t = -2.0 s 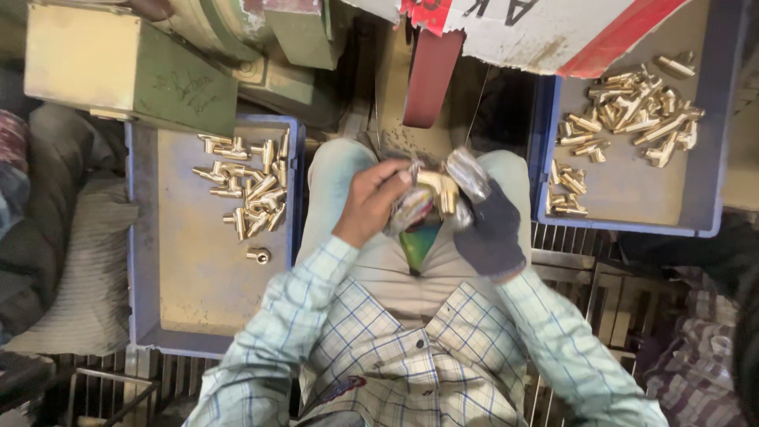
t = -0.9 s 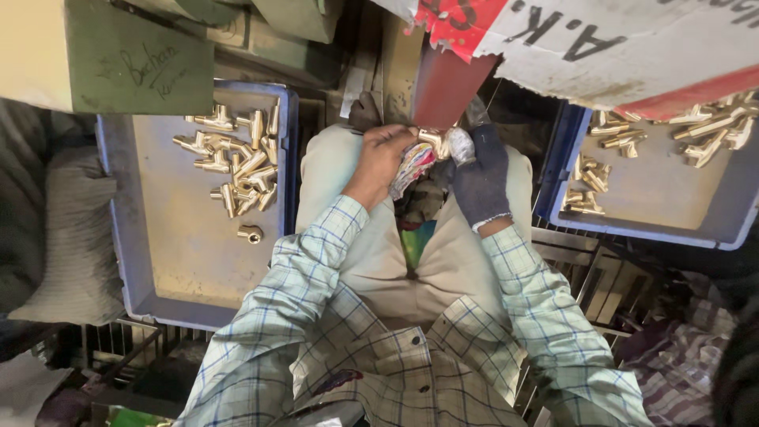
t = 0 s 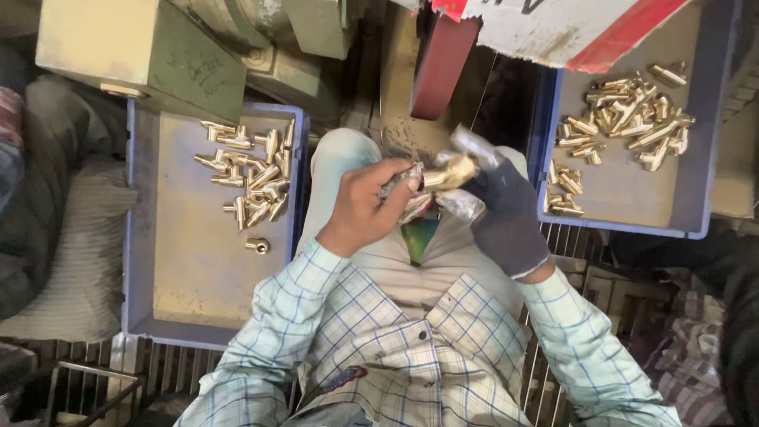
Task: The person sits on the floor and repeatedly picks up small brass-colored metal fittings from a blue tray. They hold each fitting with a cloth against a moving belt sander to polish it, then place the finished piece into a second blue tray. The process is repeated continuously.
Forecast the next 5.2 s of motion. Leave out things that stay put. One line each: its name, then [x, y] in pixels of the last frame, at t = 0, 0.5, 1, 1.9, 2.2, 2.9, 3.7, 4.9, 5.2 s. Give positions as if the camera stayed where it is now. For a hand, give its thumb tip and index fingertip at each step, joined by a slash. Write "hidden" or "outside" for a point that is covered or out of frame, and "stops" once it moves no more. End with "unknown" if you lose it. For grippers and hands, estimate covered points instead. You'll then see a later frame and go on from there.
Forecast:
multicolored cloth rag: [410, 199] [419, 186] [411, 149] [413, 170] [420, 186] [407, 152] [366, 191] [273, 165] [329, 150]
brass tee fitting: [448, 176] [449, 159] [433, 118] [445, 154] [452, 161] [431, 131] [420, 187] hidden hidden
left hand: [412, 178]/[410, 167] [419, 155]/[422, 155] [410, 117]/[415, 126] [423, 150]/[418, 140] [422, 159]/[423, 152] [410, 120]/[417, 127] [350, 166]/[369, 157] [253, 147]/[270, 143] [305, 122]/[321, 123]
right hand: [442, 194]/[461, 141] [460, 171]/[469, 138] [441, 123]/[445, 108] [462, 133]/[444, 144] [458, 171]/[464, 138] [452, 114]/[449, 117] [413, 205]/[417, 154] [559, 177]/[573, 162] [572, 163]/[582, 158]

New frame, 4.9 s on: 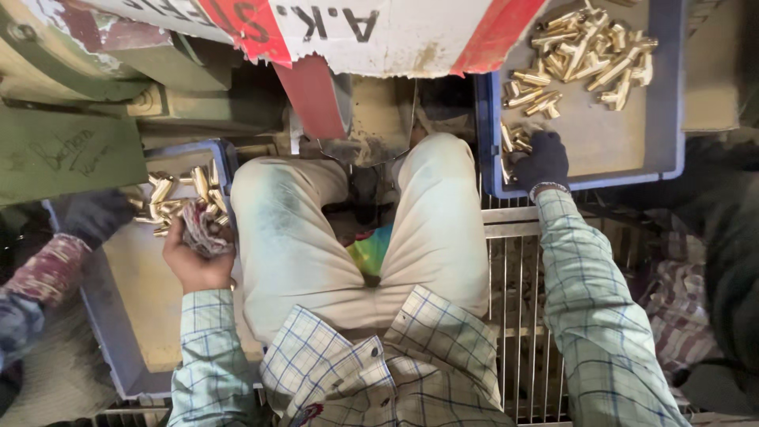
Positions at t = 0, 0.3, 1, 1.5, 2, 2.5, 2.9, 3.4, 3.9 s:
multicolored cloth rag: [204, 229] [249, 212] [263, 213] [332, 264] [338, 255] [337, 191] [339, 192] [334, 195] [334, 262]
brass tee fitting: [519, 141] [528, 140] [531, 254] [399, 258] [355, 223] [348, 154] [349, 164] [351, 159] [354, 239]
left hand: [176, 218]/[193, 208] [211, 191]/[230, 185] [222, 212]/[249, 191] [303, 242]/[333, 237] [329, 227]/[338, 216] [328, 159]/[336, 159] [330, 160]/[337, 163] [325, 163]/[334, 164] [324, 236]/[331, 222]
right hand: [516, 154]/[530, 134] [526, 139]/[538, 129] [585, 232]/[532, 209] [395, 284]/[392, 234] [363, 240]/[361, 207] [359, 167]/[356, 146] [363, 150]/[362, 144] [369, 153]/[357, 156] [370, 255]/[354, 222]

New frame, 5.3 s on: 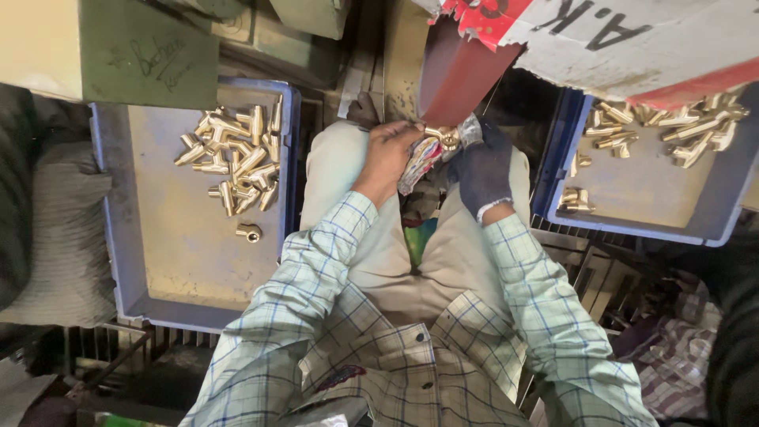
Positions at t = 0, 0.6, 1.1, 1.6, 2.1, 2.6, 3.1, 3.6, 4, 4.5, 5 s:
multicolored cloth rag: [419, 164] [422, 228] [422, 251] [427, 227] [420, 168] [417, 169] [410, 215] [418, 192] [418, 168] [415, 165] [373, 233]
brass tee fitting: [442, 136] [455, 197] [472, 250] [463, 197] [446, 136] [442, 144] [444, 204] [449, 164] [446, 132] [440, 135] [401, 211]
left hand: [421, 126]/[428, 134] [425, 196]/[424, 185] [451, 264]/[440, 225] [434, 189]/[440, 189] [423, 131]/[430, 136] [421, 135]/[429, 142] [421, 194]/[418, 177] [418, 156]/[419, 158] [419, 129]/[423, 132] [417, 127]/[426, 133] [374, 201]/[376, 188]
right hand: [457, 159]/[458, 137] [472, 212]/[473, 167] [475, 268]/[493, 220] [468, 225]/[487, 187] [450, 159]/[464, 126] [466, 161]/[466, 160] [465, 180]/[449, 195] [457, 177]/[466, 149] [457, 139]/[460, 121] [460, 139]/[453, 137] [446, 214]/[430, 190]

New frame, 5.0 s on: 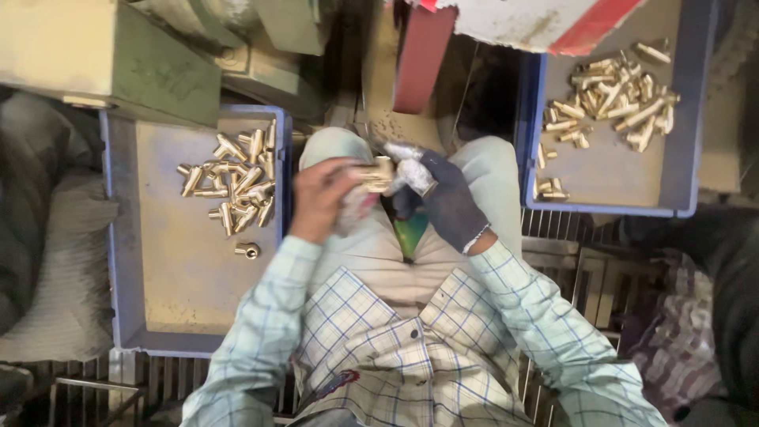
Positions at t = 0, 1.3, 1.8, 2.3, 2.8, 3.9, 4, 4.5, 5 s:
multicolored cloth rag: [355, 204] [338, 149] [298, 159] [377, 190] [401, 219] [391, 155] [389, 156] [390, 154] [393, 201]
brass tee fitting: [554, 190] [544, 189] [667, 211] [511, 227] [434, 183] [408, 133] [408, 140] [411, 133] [427, 185]
left hand: [352, 171]/[355, 163] [321, 118]/[328, 119] [271, 145]/[289, 132] [355, 164]/[379, 163] [396, 181]/[409, 179] [389, 124]/[397, 131] [388, 123]/[396, 128] [385, 124]/[393, 129] [397, 179]/[396, 164]
right hand: [413, 163]/[398, 149] [563, 173]/[571, 153] [615, 203]/[602, 202] [517, 218]/[498, 202] [435, 205]/[438, 152] [419, 124]/[422, 111] [419, 121]/[421, 112] [422, 122]/[413, 123] [437, 191]/[434, 154]

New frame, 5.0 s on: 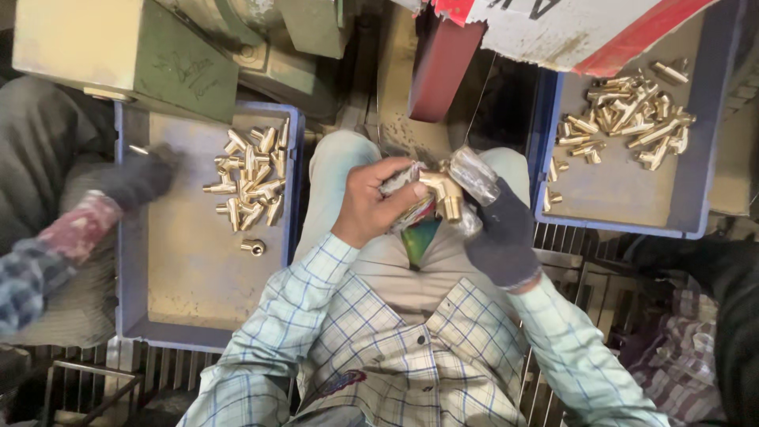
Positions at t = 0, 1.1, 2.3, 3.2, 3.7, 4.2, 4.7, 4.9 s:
multicolored cloth rag: [410, 206] [407, 156] [388, 199] [320, 145] [351, 151] [411, 192] [399, 238] [397, 219]
brass tee fitting: [442, 190] [427, 127] [418, 182] hidden hidden hidden hidden hidden
brass tee fitting: [556, 168] [556, 168] [556, 168] [577, 169] [590, 169] [518, 211] [438, 205] [447, 194]
left hand: [417, 184]/[416, 170] [407, 125]/[414, 129] [417, 204]/[400, 176] [301, 116]/[315, 120] [336, 119]/[347, 120] [394, 165]/[412, 163] [406, 208]/[411, 198] [387, 191]/[406, 191]
right hand: [457, 199]/[457, 163] [442, 125]/[445, 112] [442, 188]/[446, 148] [554, 152]/[556, 132] [599, 153]/[611, 140] [563, 237]/[540, 189] [435, 230]/[440, 186] [444, 214]/[454, 175]

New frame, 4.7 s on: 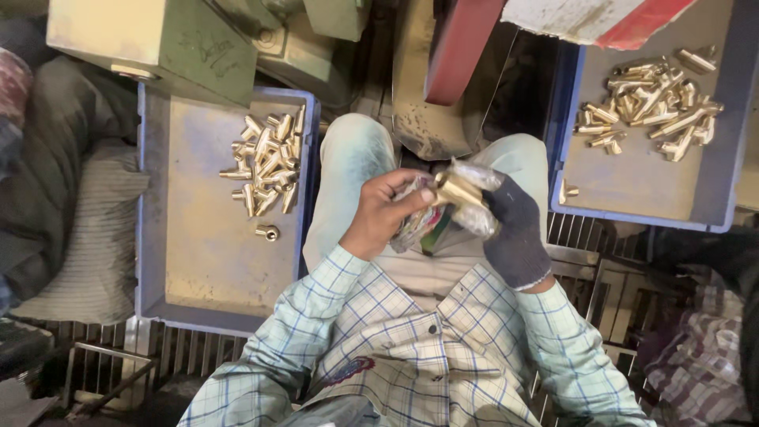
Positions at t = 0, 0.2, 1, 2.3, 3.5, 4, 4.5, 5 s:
multicolored cloth rag: [417, 219] [416, 200] [433, 157] [424, 149] [427, 146] [431, 144] [414, 151] [302, 152]
brass tee fitting: [457, 190] [468, 176] [458, 123] [454, 122] [447, 116] [452, 122] [449, 137] [310, 137]
left hand: [426, 188]/[431, 179] [407, 170]/[426, 172] [435, 122]/[436, 129] [435, 116]/[435, 122] [429, 109]/[433, 117] [430, 108]/[436, 116] [439, 160]/[428, 136] [311, 142]/[295, 136]
right hand: [456, 209]/[463, 164] [466, 193]/[478, 154] [467, 131]/[475, 102] [473, 102]/[458, 114] [455, 120]/[464, 110] [467, 137]/[465, 141] [469, 142]/[469, 115] [583, 141]/[593, 121]

